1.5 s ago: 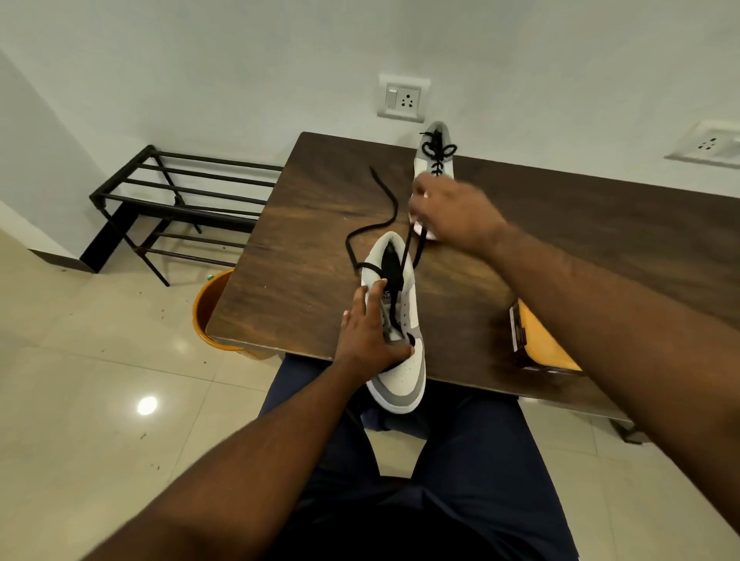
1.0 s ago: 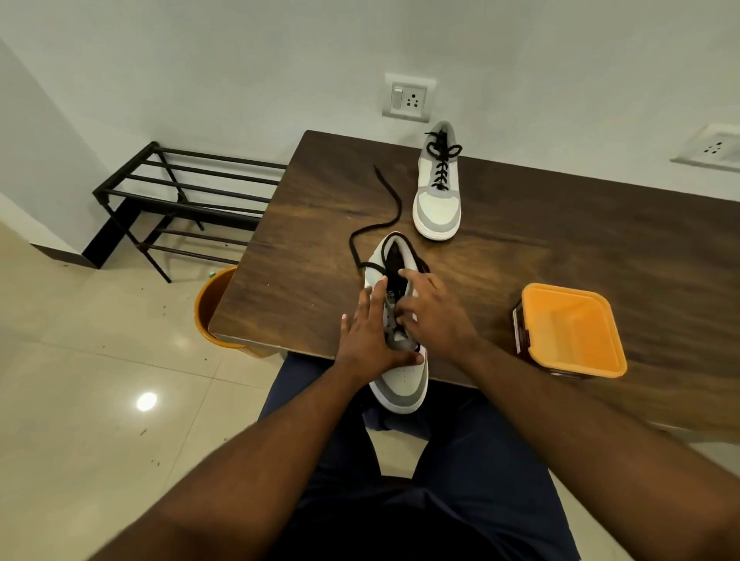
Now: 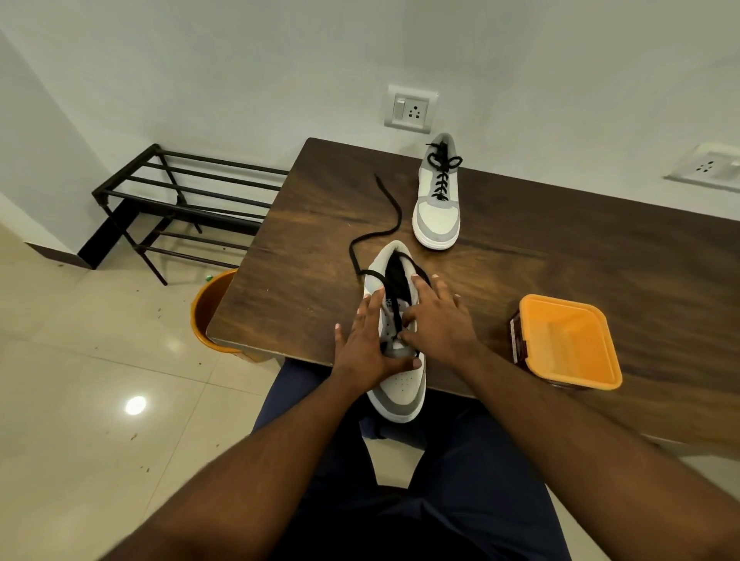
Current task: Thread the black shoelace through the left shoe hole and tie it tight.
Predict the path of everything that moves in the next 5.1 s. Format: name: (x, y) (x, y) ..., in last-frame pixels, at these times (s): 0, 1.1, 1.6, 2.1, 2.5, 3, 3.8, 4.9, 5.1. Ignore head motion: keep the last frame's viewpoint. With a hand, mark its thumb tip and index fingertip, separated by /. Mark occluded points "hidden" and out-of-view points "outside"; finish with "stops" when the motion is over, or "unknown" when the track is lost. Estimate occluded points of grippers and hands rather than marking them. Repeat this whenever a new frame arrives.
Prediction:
black shoelace: (395, 303) (395, 317) (397, 315) (401, 311) (403, 299) (410, 309) (407, 318) (399, 327) (404, 329)
left hand: (423, 358)/(378, 287) (428, 371)/(359, 309) (427, 368)/(360, 312) (427, 367)/(360, 311) (426, 365)/(361, 310) (382, 329)/(379, 314) (408, 324)/(411, 316) (395, 315)/(400, 316) (399, 323)/(405, 333)
right hand: (397, 333)/(400, 323) (396, 320)/(397, 320) (402, 308)/(400, 309) (409, 293)/(394, 294) (409, 273)/(407, 265) (441, 285)/(442, 286) (414, 325)/(414, 319) (395, 322)/(412, 333) (411, 324)/(410, 336)

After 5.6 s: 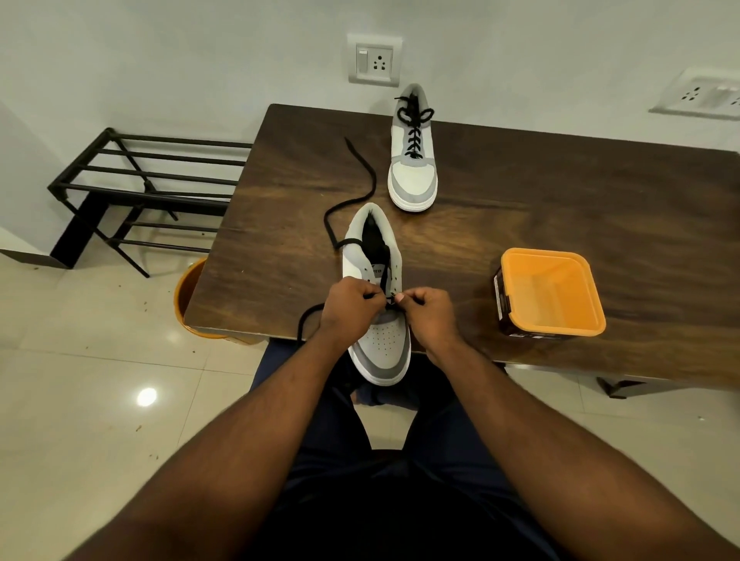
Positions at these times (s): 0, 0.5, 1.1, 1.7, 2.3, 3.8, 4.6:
left hand: (379, 298)/(382, 312) (387, 292)/(393, 300) (388, 309)/(374, 279) (389, 311)/(375, 290) (390, 312)/(373, 284) (394, 313)/(349, 266) (387, 306)/(336, 262)
right hand: (398, 294)/(391, 301) (402, 298)/(393, 303) (482, 180)/(482, 178) (407, 288)/(405, 290) (405, 287)/(409, 284) (400, 268)/(400, 254) (365, 261)/(370, 256)

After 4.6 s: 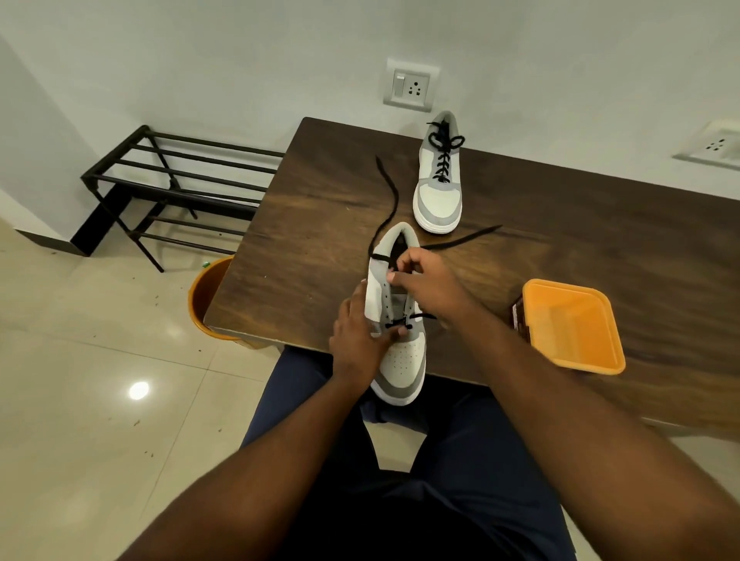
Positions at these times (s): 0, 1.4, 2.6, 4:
black shoelace: (404, 310) (413, 317) (410, 317) (391, 322)
left hand: (409, 325)/(362, 277) (361, 316)/(360, 314) (386, 289)/(370, 281) (378, 326)/(381, 309)
right hand: (392, 279)/(398, 275) (467, 324)/(460, 318) (421, 315)/(417, 311) (391, 316)/(386, 318)

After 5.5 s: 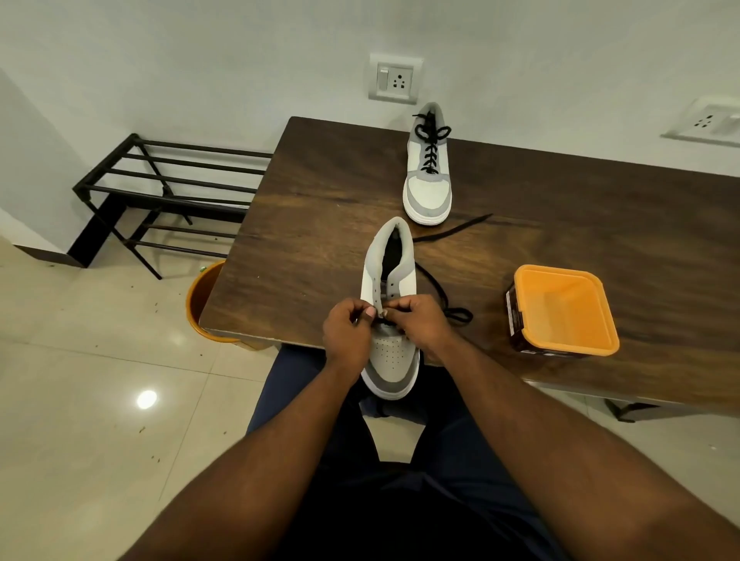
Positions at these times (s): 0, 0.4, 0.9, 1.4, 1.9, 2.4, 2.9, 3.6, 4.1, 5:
black shoelace: (383, 317) (380, 313) (383, 316) (385, 320) (380, 315) (379, 311) (389, 315) (399, 312) (416, 311) (418, 304)
left hand: (367, 311)/(372, 312) (218, 257)/(229, 256) (324, 296)/(329, 295) (378, 314)/(375, 316) (368, 308)/(370, 300) (304, 313)/(300, 315) (363, 308)/(361, 315) (387, 295)/(388, 299) (405, 296)/(410, 299) (413, 319)/(390, 291)
right hand: (383, 312)/(378, 310) (377, 329)/(378, 313) (376, 331)/(378, 318) (385, 330)/(389, 305) (386, 332)/(392, 304) (386, 334)/(400, 307) (391, 335)/(405, 310) (404, 301)/(409, 303) (414, 305)/(408, 306) (457, 289)/(449, 286)

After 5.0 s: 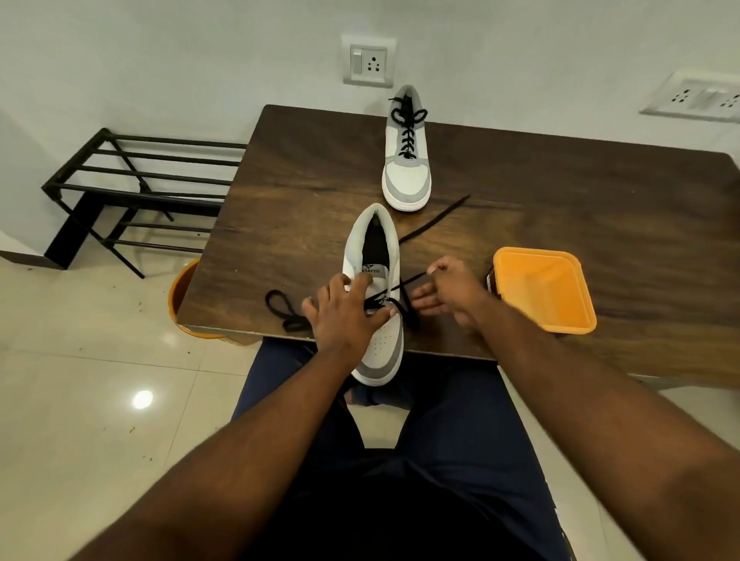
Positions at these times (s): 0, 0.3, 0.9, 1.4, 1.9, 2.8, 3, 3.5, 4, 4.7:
black shoelace: (397, 291) (405, 281) (395, 287) (389, 294) (399, 273) (381, 302) (379, 298) (381, 294) (377, 295) (372, 301)
left hand: (392, 306)/(368, 279) (391, 307)/(366, 276) (391, 307)/(364, 276) (389, 308)/(365, 279) (392, 303)/(367, 277) (370, 313)/(383, 336) (365, 302)/(368, 324) (368, 289)/(363, 302) (347, 287)/(338, 299) (357, 277)/(345, 274)
right hand: (435, 274)/(427, 272) (509, 181)/(501, 178) (474, 184)/(465, 187) (393, 297)/(391, 290) (466, 157)/(457, 142) (388, 288)/(382, 280) (392, 303)/(383, 274) (393, 299)/(373, 264) (389, 303)/(384, 260) (367, 304)/(366, 299)

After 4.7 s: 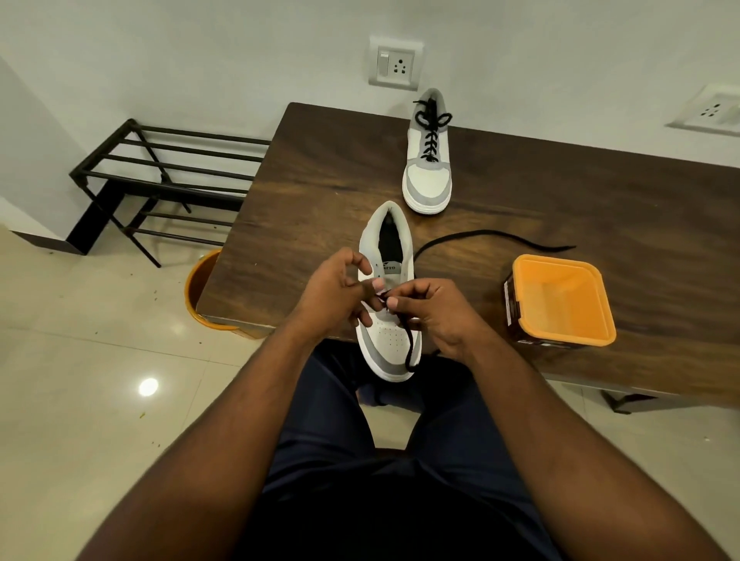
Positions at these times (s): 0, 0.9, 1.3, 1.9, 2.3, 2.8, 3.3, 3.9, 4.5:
left hand: (379, 276)/(367, 273) (373, 272)/(367, 295) (373, 291)/(374, 288) (303, 254)/(286, 236) (367, 287)/(372, 292) (370, 285)/(369, 276) (321, 275)/(315, 266) (329, 283)/(333, 290) (369, 291)/(355, 306)
right hand: (388, 304)/(387, 298) (389, 283)/(386, 271) (390, 290)/(388, 281) (408, 283)/(388, 269) (399, 284)/(392, 281) (401, 287)/(399, 285) stops

